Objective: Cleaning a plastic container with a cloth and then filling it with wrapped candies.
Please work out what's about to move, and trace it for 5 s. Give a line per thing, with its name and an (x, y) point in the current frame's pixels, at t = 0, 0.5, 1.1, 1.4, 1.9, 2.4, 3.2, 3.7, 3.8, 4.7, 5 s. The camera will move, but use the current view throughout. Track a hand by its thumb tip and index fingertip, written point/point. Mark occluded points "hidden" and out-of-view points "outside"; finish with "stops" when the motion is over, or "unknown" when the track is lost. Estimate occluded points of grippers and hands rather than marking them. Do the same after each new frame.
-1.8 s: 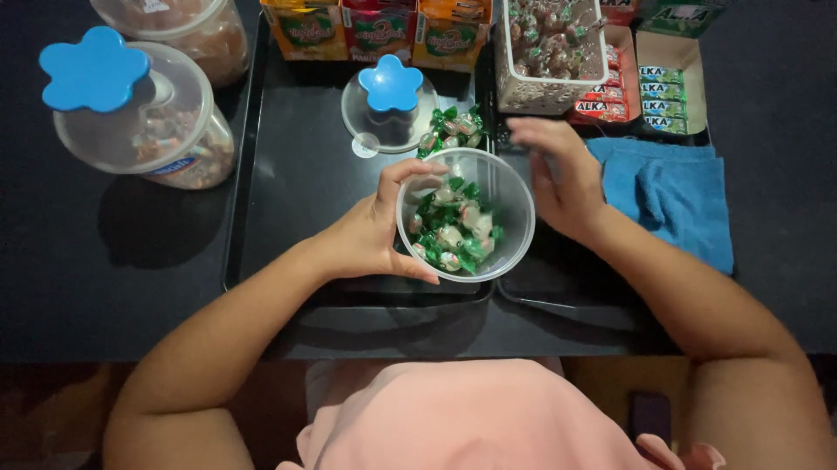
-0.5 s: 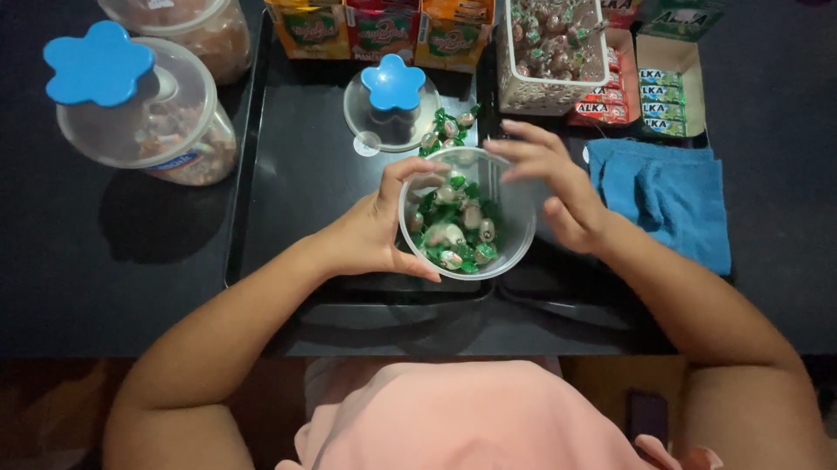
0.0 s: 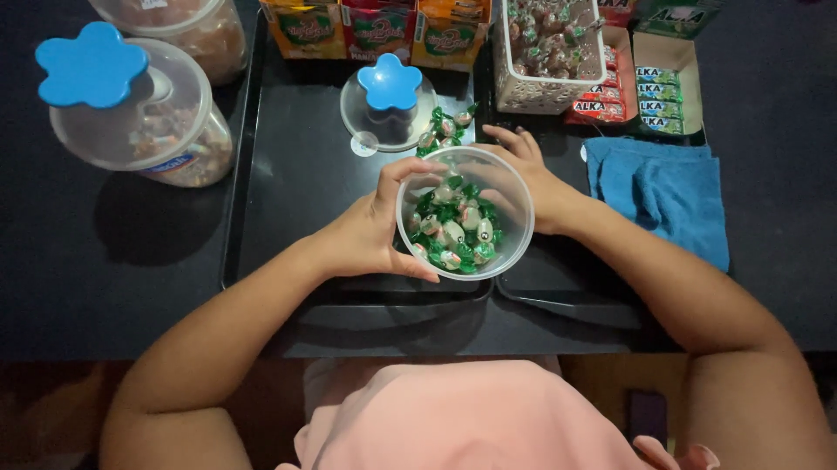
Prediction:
green-wrapped candy: hidden hidden hidden hidden (449, 141) (449, 141) (501, 142) hidden hidden hidden hidden
left hand: (439, 279)/(432, 162) (440, 280)/(431, 161) (442, 278)/(433, 161) (441, 276)/(431, 160) (440, 278)/(432, 162) (437, 279)/(430, 165) (440, 279)/(431, 163) (441, 283)/(432, 162) (440, 282)/(432, 160) (431, 289)/(437, 189) (433, 290)/(439, 187)
right hand: (479, 194)/(465, 168) (528, 173)/(499, 135) (453, 165)/(447, 129) (460, 167)/(469, 152) (468, 160)/(472, 150) (484, 127)/(475, 115) (511, 146)/(500, 117) (461, 159)/(453, 122) (457, 160)/(454, 128) (445, 171)/(421, 146) (448, 183)/(439, 165)

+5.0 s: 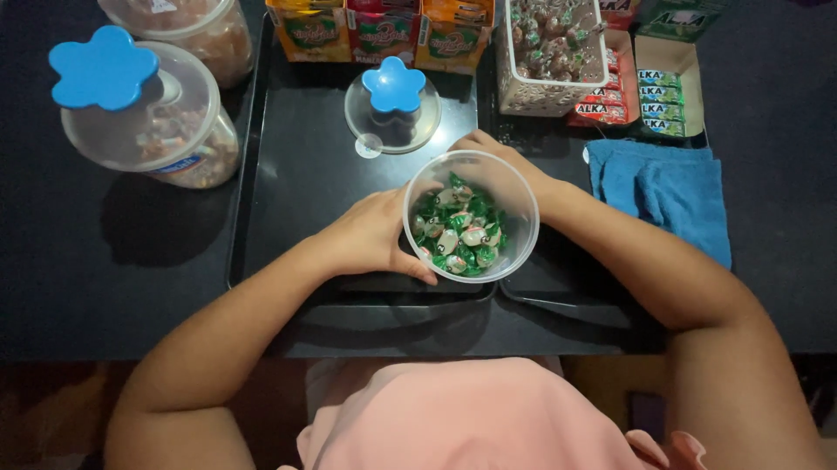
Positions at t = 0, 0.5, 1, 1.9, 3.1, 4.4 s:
clear plastic container: (469, 217) (471, 218) (475, 215) (490, 207) (489, 198) (484, 238)
green-wrapped candy: (437, 149) (443, 155) (458, 142) hidden hidden hidden
left hand: (437, 290)/(442, 188) (436, 290)/(442, 188) (437, 290)/(443, 187) (437, 289)/(446, 188) (441, 291)/(447, 186) (397, 150)/(396, 97)
right hand: (451, 184)/(442, 165) (465, 181)/(457, 168) (467, 162)/(464, 156) (476, 190)/(468, 177) (480, 195)/(453, 178) (626, 227)/(647, 177)

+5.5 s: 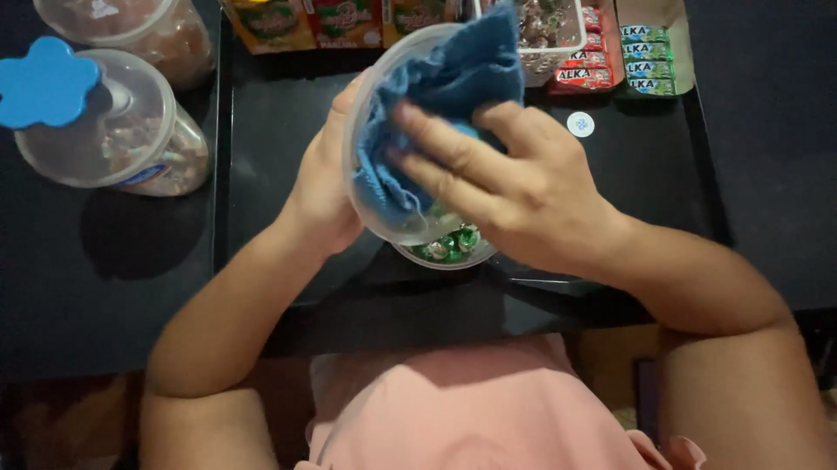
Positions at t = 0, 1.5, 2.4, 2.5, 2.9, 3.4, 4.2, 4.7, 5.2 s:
clear lid with blue flower knob: (412, 136) (457, 150) (439, 136) (459, 149) (449, 117) (419, 108) (407, 99) (428, 101) (408, 90)
blue cloth: (442, 111) (472, 166) (503, 90) (469, 123) (509, 160) (437, 123) (432, 117) (458, 112) (467, 120)
left hand: (359, 81)/(402, 112) (405, 201)/(428, 87) (379, 171)/(404, 64) (408, 222)/(414, 95) (396, 146)/(420, 47) (372, 57)/(430, 65) (364, 58)/(420, 46) (377, 114)/(410, 42) (352, 63)/(366, 7)
right hand: (440, 172)/(396, 149) (475, 218)/(460, 213) (455, 187)/(463, 189) (451, 222)/(445, 202) (544, 178)/(511, 159) (452, 176)/(420, 170) (449, 176)/(410, 160) (459, 179)/(440, 152) (464, 182)/(468, 146)

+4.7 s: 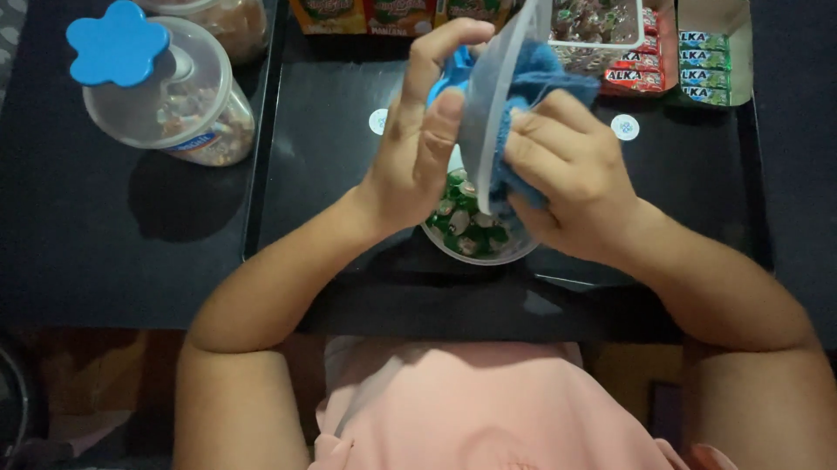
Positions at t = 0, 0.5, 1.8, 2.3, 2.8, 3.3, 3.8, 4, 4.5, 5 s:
clear plastic container: (473, 215) (473, 215) (473, 215) (473, 215) (473, 215) (473, 215) (473, 215) (473, 215) (494, 204) (480, 204)
clear lid with blue flower knob: (494, 94) (472, 82) (502, 45) (509, 71) (536, 95) (488, 169) (485, 189) (484, 181) (489, 178) (475, 178)
blue cloth: (534, 104) (544, 113) (626, 89) (609, 74) (657, 21) (615, 71) (624, 175) stops
left hand: (446, 103)/(482, 35) (425, 52)/outside (471, 94)/(490, 21) (455, 115)/(509, 50) (504, 131)/(521, 33) (505, 225)/(493, 105) (505, 229)/(485, 134) (505, 220)/(482, 128) (508, 214)/(484, 123) (461, 312)/(445, 292)
right hand: (511, 175)/(494, 147) (517, 177)/(524, 143) (616, 119)/(623, 37) (547, 162)/outside (604, 10)/outside (598, 109)/(604, 37) (541, 281)/(526, 194) (536, 290)/(510, 228) (531, 296)/(515, 202) (473, 249)/(557, 112)

